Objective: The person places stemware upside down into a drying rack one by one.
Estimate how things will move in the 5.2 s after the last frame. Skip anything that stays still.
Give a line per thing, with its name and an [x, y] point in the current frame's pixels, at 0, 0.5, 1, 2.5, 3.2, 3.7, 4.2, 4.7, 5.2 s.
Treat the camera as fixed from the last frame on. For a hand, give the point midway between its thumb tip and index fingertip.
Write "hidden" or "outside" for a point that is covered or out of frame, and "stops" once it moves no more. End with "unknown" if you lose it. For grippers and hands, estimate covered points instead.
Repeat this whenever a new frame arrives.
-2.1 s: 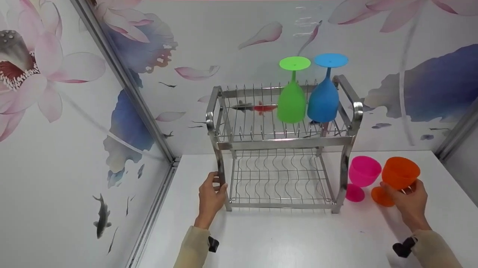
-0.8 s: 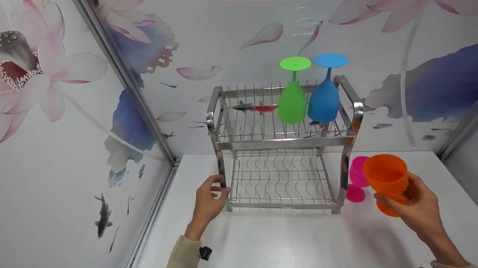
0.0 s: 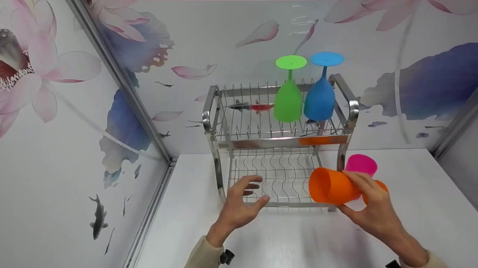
orange plastic goblet: [344, 188] [325, 192] [318, 194] [319, 190] [323, 187] [325, 174] [316, 150] [301, 127] [287, 101]
left hand: [270, 188] [289, 191] [299, 192] [296, 191] [292, 186] [243, 172] [224, 174] stops
right hand: [341, 190] [321, 194] [315, 197] [327, 188] [328, 184] [330, 172] [321, 150] [301, 128] [285, 102]

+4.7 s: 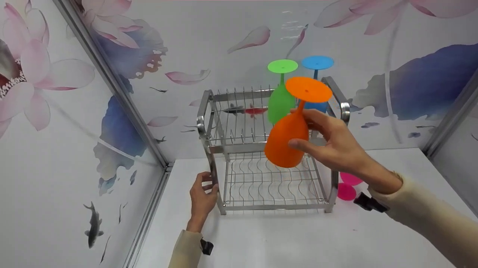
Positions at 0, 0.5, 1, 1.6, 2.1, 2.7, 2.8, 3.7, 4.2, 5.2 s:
orange plastic goblet: [293, 130] [279, 104] [265, 84] [251, 81] [247, 87] [248, 94] [248, 95] [249, 99] stops
right hand: [293, 131] [277, 105] [263, 84] [250, 80] [246, 87] [247, 93] [248, 95] [250, 98] [252, 96] [313, 111]

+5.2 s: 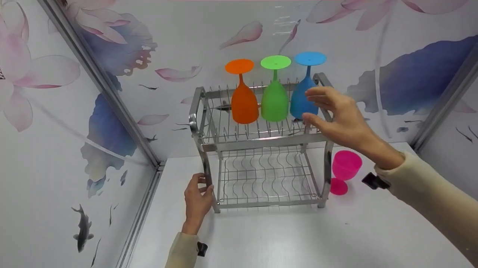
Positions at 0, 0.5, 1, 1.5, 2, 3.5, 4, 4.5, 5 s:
pink plastic goblet: [344, 170] [344, 170] [344, 170] [344, 170] [344, 170] [354, 170] [360, 173] [344, 178] hidden
left hand: [214, 180] [214, 180] [214, 180] [214, 181] [215, 181] [215, 182] [214, 182] [214, 182] [239, 184]
right hand: [307, 107] [345, 130] [360, 153] [361, 172] [355, 176] [349, 172] [358, 176] [356, 183] [337, 187]

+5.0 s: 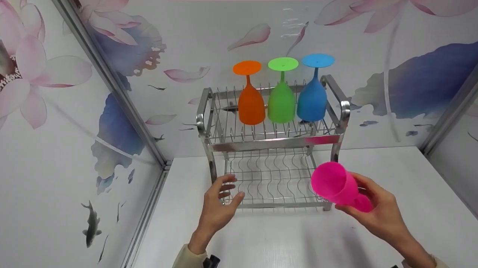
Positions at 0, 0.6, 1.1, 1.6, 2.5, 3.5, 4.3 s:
pink plastic goblet: [340, 187] [318, 196] [312, 197] [309, 196] [309, 191] [312, 176] [278, 120]
left hand: [244, 184] [281, 195] [292, 195] [290, 195] [287, 194] [266, 187] [218, 179]
right hand: [344, 190] [318, 200] [311, 201] [312, 202] [319, 195] [318, 175] [278, 120]

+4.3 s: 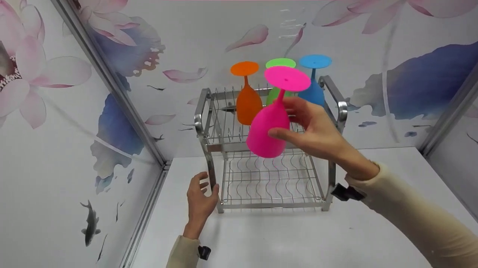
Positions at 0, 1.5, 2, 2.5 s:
pink plastic goblet: [273, 121] [217, 95] [216, 97] [215, 100]
right hand: [274, 120] [217, 94] [218, 97] [217, 100]

